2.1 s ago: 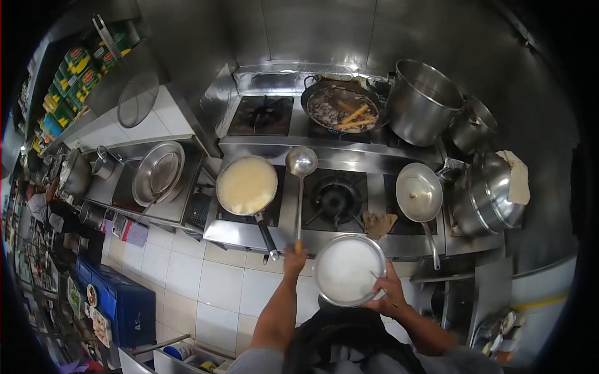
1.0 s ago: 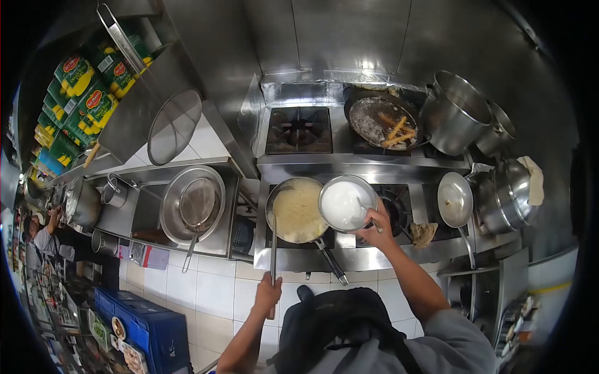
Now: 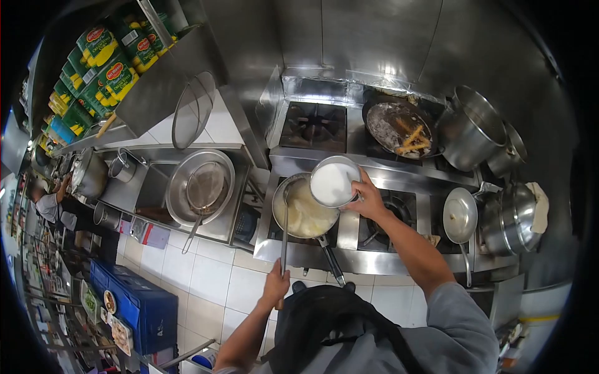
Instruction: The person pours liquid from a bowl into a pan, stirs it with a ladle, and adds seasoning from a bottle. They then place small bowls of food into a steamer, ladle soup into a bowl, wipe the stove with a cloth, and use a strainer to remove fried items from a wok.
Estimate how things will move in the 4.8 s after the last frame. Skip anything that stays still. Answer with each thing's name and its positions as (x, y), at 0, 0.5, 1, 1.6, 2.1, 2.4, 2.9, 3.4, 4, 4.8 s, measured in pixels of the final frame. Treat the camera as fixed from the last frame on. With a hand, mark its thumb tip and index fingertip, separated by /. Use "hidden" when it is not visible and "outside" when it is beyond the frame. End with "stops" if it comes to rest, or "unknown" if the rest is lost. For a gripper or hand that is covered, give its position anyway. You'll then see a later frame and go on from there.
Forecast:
metal ladle with wooden handle: (285, 234) (286, 228) (291, 227) (281, 232) (307, 224) (296, 237) (281, 235) (301, 236) (286, 233) (278, 236)
left hand: (288, 270)/(279, 258) (285, 270)/(284, 269) (293, 267)/(289, 257) (279, 274)/(279, 270) (300, 260)/(304, 257) (286, 276)/(288, 272) (283, 270)/(280, 257) (288, 268)/(288, 269) (290, 267)/(288, 258) (272, 281)/(268, 264)

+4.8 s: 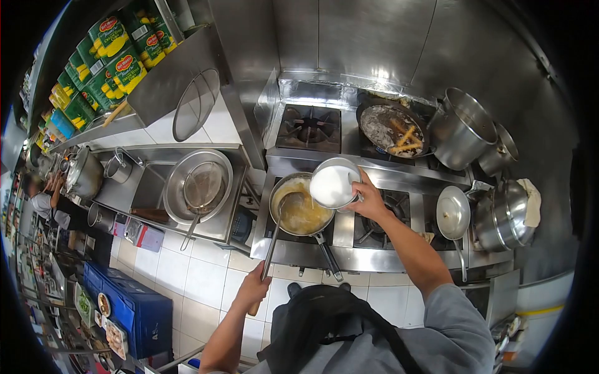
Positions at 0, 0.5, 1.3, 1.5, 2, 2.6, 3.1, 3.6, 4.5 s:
metal ladle with wooden handle: (276, 232) (299, 227) (304, 223) (303, 230) (281, 229) (307, 217) (287, 216) (288, 232) (316, 240)
steel bowl of white liquid: (336, 183) (335, 182) (347, 195) (366, 208) (394, 240) (396, 246) (395, 248) (393, 249) (381, 261)
left hand: (271, 276)/(267, 260) (288, 261)/(288, 262) (304, 256)/(304, 255) (298, 268)/(299, 263) (274, 278)/(267, 259) (292, 266)/(286, 248) (261, 261)/(260, 244) (285, 267)/(286, 264) (312, 286)/(303, 275)
right hand: (345, 206)/(355, 193) (344, 205)/(356, 193) (351, 222)/(369, 212) (367, 234)/(385, 227) (393, 262)/(408, 258) (394, 267)/(410, 265) (394, 269)/(409, 266) (391, 270)/(405, 269) (381, 279)/(393, 277)

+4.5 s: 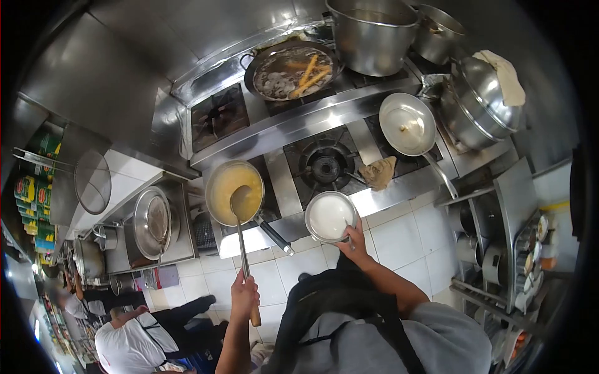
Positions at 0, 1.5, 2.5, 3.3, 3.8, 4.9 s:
metal ladle with wooden handle: (240, 230) (222, 236) (230, 223) (238, 215) (239, 217) (242, 220)
left hand: (252, 276)/(246, 265) (229, 280)/(222, 267) (222, 268)/(223, 260) (223, 251)/(232, 247) (224, 253)/(232, 247) (222, 261)/(233, 255)
right hand: (335, 239)/(347, 232) (324, 241)/(352, 220) (266, 245)/(263, 243) (265, 245)/(261, 244) (267, 243)/(260, 244) (274, 245)/(266, 250)

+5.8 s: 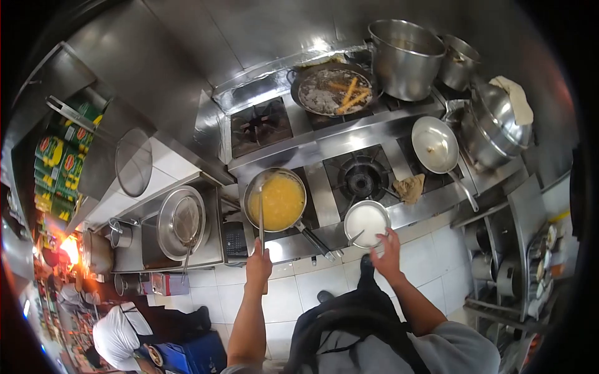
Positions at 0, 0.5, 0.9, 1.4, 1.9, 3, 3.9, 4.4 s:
metal ladle with wooden handle: (261, 220) (266, 227) (257, 240) (268, 232) (285, 234) (292, 213) (432, 45) (426, 34)
steel bowl of white liquid: (367, 224) (367, 224) (367, 224) (367, 225) (373, 220) (531, 202) (537, 216) (537, 216)
left hand: (267, 250)/(255, 237) (250, 274)/(248, 256) (263, 266)/(263, 261) (275, 259)/(274, 252) (287, 261)/(288, 263) (301, 250)/(307, 239) (428, 54)/(430, 56) (411, 33)/(418, 39)
right hand: (373, 248)/(379, 234) (357, 248)/(357, 236) (362, 248)/(363, 239) (369, 245)/(381, 235) (378, 241)/(391, 234) (524, 209)/(527, 219) (531, 223)/(540, 228) (498, 251)/(501, 254)

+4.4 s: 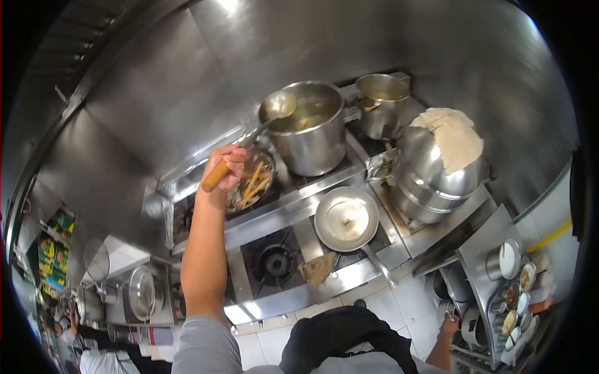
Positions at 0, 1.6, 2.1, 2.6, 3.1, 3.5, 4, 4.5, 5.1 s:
metal ladle with wooden handle: (258, 130) hidden hidden hidden (175, 304) (181, 294) (179, 297) (182, 300) (169, 308)
squeeze bottle of yellow liquid: hidden hidden hidden hidden hidden outside (268, 308) (230, 290) (208, 288)

